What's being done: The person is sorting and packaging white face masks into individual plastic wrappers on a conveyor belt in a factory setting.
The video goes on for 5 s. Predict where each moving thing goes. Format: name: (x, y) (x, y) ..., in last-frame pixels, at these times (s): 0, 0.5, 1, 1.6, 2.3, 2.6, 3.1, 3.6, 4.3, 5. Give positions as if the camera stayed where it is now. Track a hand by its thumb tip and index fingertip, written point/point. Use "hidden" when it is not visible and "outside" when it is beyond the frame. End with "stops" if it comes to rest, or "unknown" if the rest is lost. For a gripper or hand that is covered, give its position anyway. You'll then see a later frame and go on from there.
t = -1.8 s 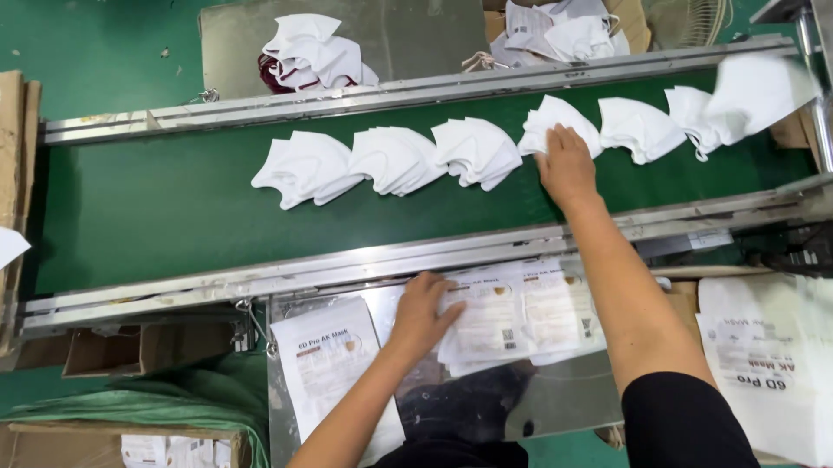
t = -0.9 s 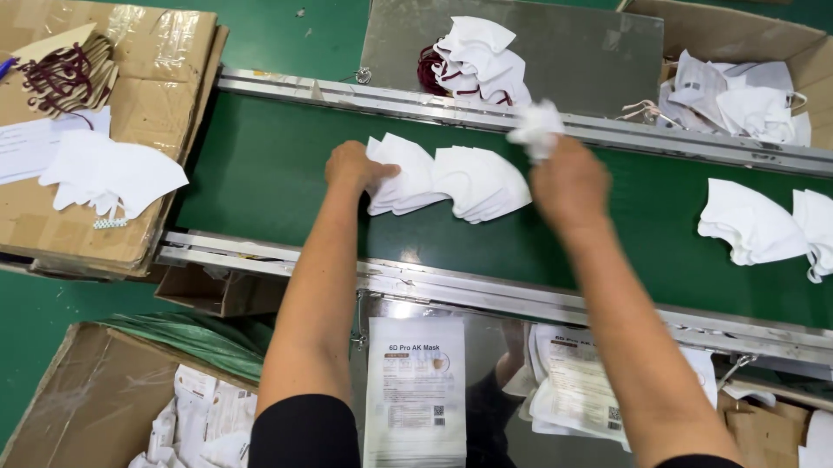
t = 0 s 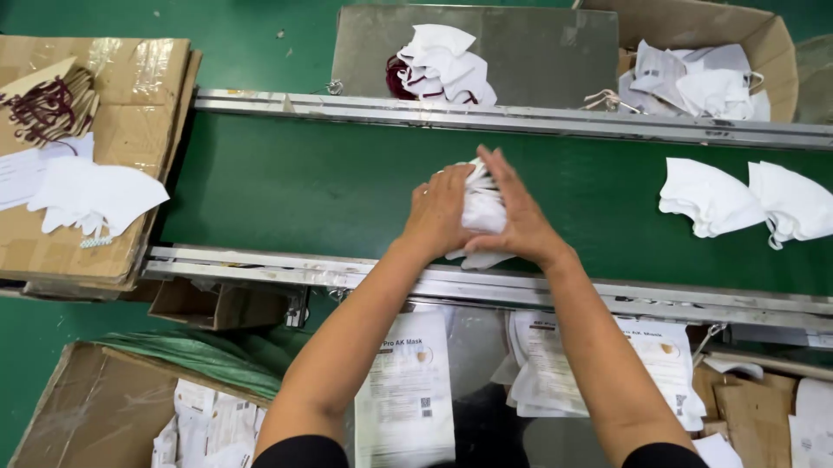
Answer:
stack of white face masks: (482, 211) (531, 198) (537, 207) (513, 232) (492, 283) (485, 351) (517, 395) (506, 363) (523, 430) (522, 433)
printed plastic mask wrapper: (406, 387) (406, 387) (406, 387) (406, 387) (403, 397) (419, 410) (443, 442) (457, 461) outside (494, 458)
left hand: (479, 234)/(471, 165) (498, 220)/(473, 155) (454, 235)/(429, 176) (503, 254)/(515, 178) (399, 353)/(396, 346) (453, 400)/(454, 386) (459, 430)/(454, 419) (504, 462)/(508, 454) outside/(507, 411) (531, 467)/(512, 418)
right hand: (466, 249)/(485, 151) (522, 183)/(531, 168) (510, 184)/(526, 169) (498, 257)/(522, 185) (509, 281)/(514, 246) (485, 364)/(485, 313) (527, 417)/(525, 371) (521, 375)/(500, 344) (549, 465)/(513, 395) (542, 464)/(526, 438)

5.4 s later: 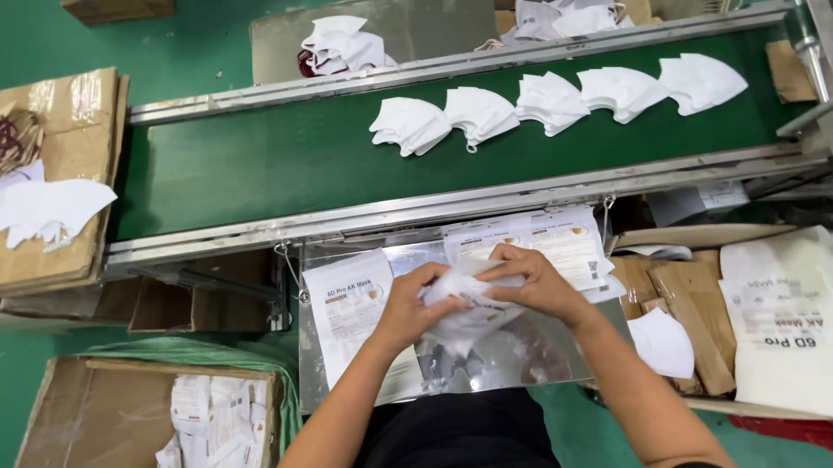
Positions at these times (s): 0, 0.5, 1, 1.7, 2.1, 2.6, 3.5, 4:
printed plastic mask wrapper: (465, 309) (437, 319) (425, 311) (423, 250) (486, 260) (275, 351) hidden hidden
pile of filled mask packets: (534, 254) (534, 254) (534, 254) (534, 254) (546, 272) (328, 296) hidden hidden
stack of white face masks: (514, 108) (514, 108) (514, 108) (514, 108) (514, 108) (486, 111) (439, 117) (390, 129)
left hand: (466, 307)/(458, 281) (433, 287)/(430, 284) (402, 256)/(402, 264) (376, 222)/(388, 224) (466, 258)/(447, 269) (283, 342)/(253, 328) (314, 135)/(277, 140) (333, 153)/(303, 148)
right hand: (490, 297)/(478, 281) (439, 293)/(442, 283) (475, 323)/(478, 313) (582, 252)/(579, 251) (565, 269)/(573, 251) (362, 279)/(358, 242) (543, 129)/(559, 82) (447, 146)/(457, 107)

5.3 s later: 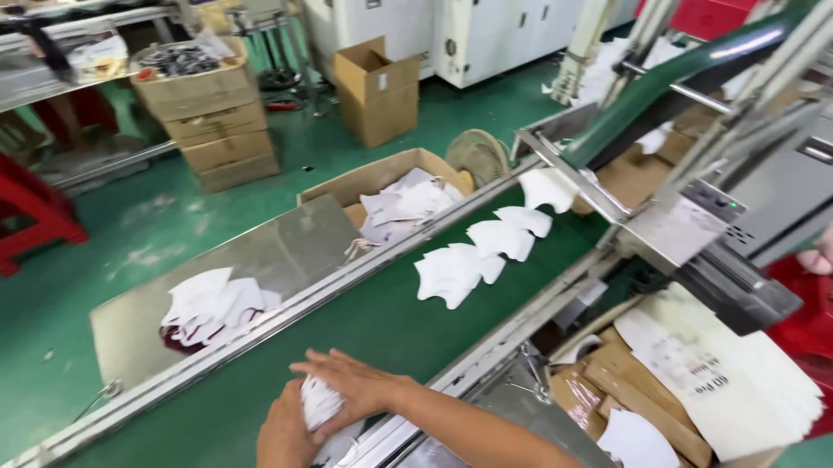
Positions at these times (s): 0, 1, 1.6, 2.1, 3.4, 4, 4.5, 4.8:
stack of white face masks: (321, 403) hidden outside outside outside outside outside outside
left hand: (330, 423)/(303, 379) outside/(379, 436) outside outside outside outside outside outside
right hand: (324, 438)/(298, 358) outside outside outside outside outside outside outside

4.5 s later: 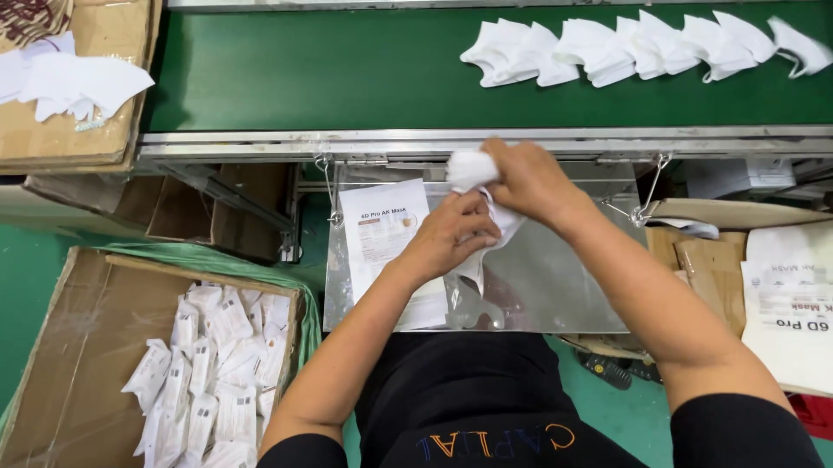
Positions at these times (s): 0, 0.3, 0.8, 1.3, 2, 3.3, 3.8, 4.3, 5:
stack of white face masks: (475, 175) (458, 162) (479, 195) (464, 230) hidden hidden hidden hidden hidden
printed plastic mask wrapper: (479, 241) (465, 228) (468, 248) (453, 267) (474, 265) (570, 218) stops
stack of white face masks: (612, 49) (612, 49) (612, 49) (612, 49) (612, 49) (612, 49) (515, 76) (486, 77) (467, 88)
left hand: (493, 245)/(495, 236) (469, 225)/(470, 220) (481, 232)/(478, 195) (469, 246)/(455, 219) (454, 238)/(451, 233) (509, 214)/(499, 193) (481, 164)/(482, 155) (439, 44)/(387, 54) (469, 77)/(455, 55)
right hand: (489, 185)/(482, 156) (465, 184)/(464, 148) (503, 221)/(479, 181) (492, 257)/(479, 243) (493, 236)/(488, 215) (674, 63)/(673, 53) (622, 74)/(644, 47) (577, 52)/(583, 34) (475, 123)/(487, 67)

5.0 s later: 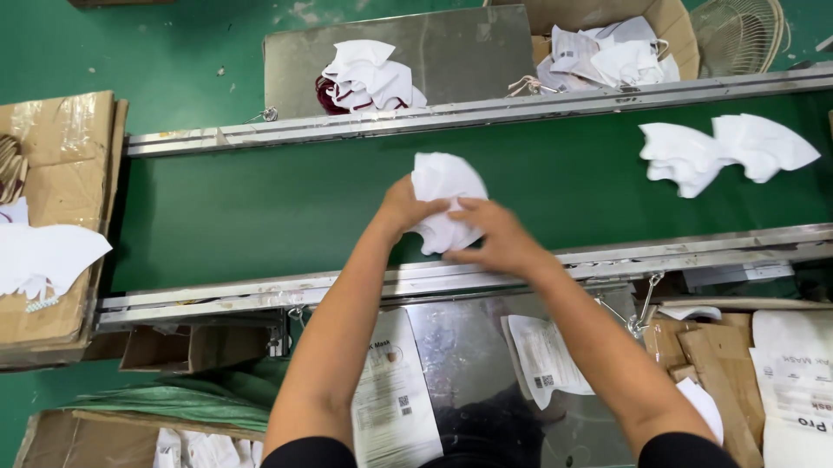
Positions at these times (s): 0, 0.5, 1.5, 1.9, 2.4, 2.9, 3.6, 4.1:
stack of white face masks: (446, 202) (463, 203) (496, 398) (479, 429) (466, 439) (511, 398) outside (480, 374)
printed plastic mask wrapper: (391, 390) (391, 390) (391, 390) (391, 390) (391, 390) (426, 401) (426, 435) (471, 423)
left hand: (447, 205)/(431, 178) (457, 226)/(450, 181) (432, 369)/(416, 307) (475, 421)/(466, 366) (472, 431)/(465, 367) (419, 399)/(416, 386) (459, 383)/(457, 371) (485, 405)/(492, 395)
right hand: (457, 254)/(463, 199) (451, 232)/(456, 172) (475, 338)/(493, 328) (472, 425)/(487, 366) (483, 414)/(477, 373) (488, 357)/(488, 313) (528, 397)/(521, 357) (487, 344)/(481, 305)

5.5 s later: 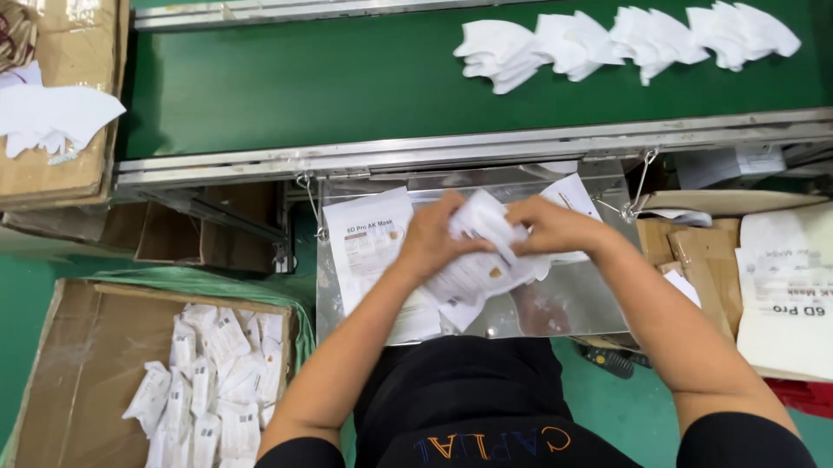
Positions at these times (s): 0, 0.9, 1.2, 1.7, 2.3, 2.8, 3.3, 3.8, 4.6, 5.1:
printed plastic mask wrapper: (482, 263) (480, 250) (461, 259) (492, 219) (495, 233) stops
stack of white face masks: (618, 43) (618, 43) (618, 43) (618, 43) outside (463, 6) outside outside outside outside
left hand: (493, 251)/(466, 217) (477, 224)/(472, 224) (456, 226)/(452, 224) (492, 226)/(458, 189) (402, 92)/(394, 89) (408, 75)/(393, 62) (428, 79)/(393, 30) (450, 105)/(438, 40) (401, 92)/(389, 81) (485, 82)/outside
right hand: (509, 250)/(497, 235) (480, 239)/(482, 228) (494, 275)/(495, 267) (595, 228)/(622, 207) (616, 46)/(631, 22) (476, 87)/(485, 41) (452, 104)/(476, 30) (432, 109)/(437, 14) (523, 15)/(526, 26) (470, 53)/(487, 44)

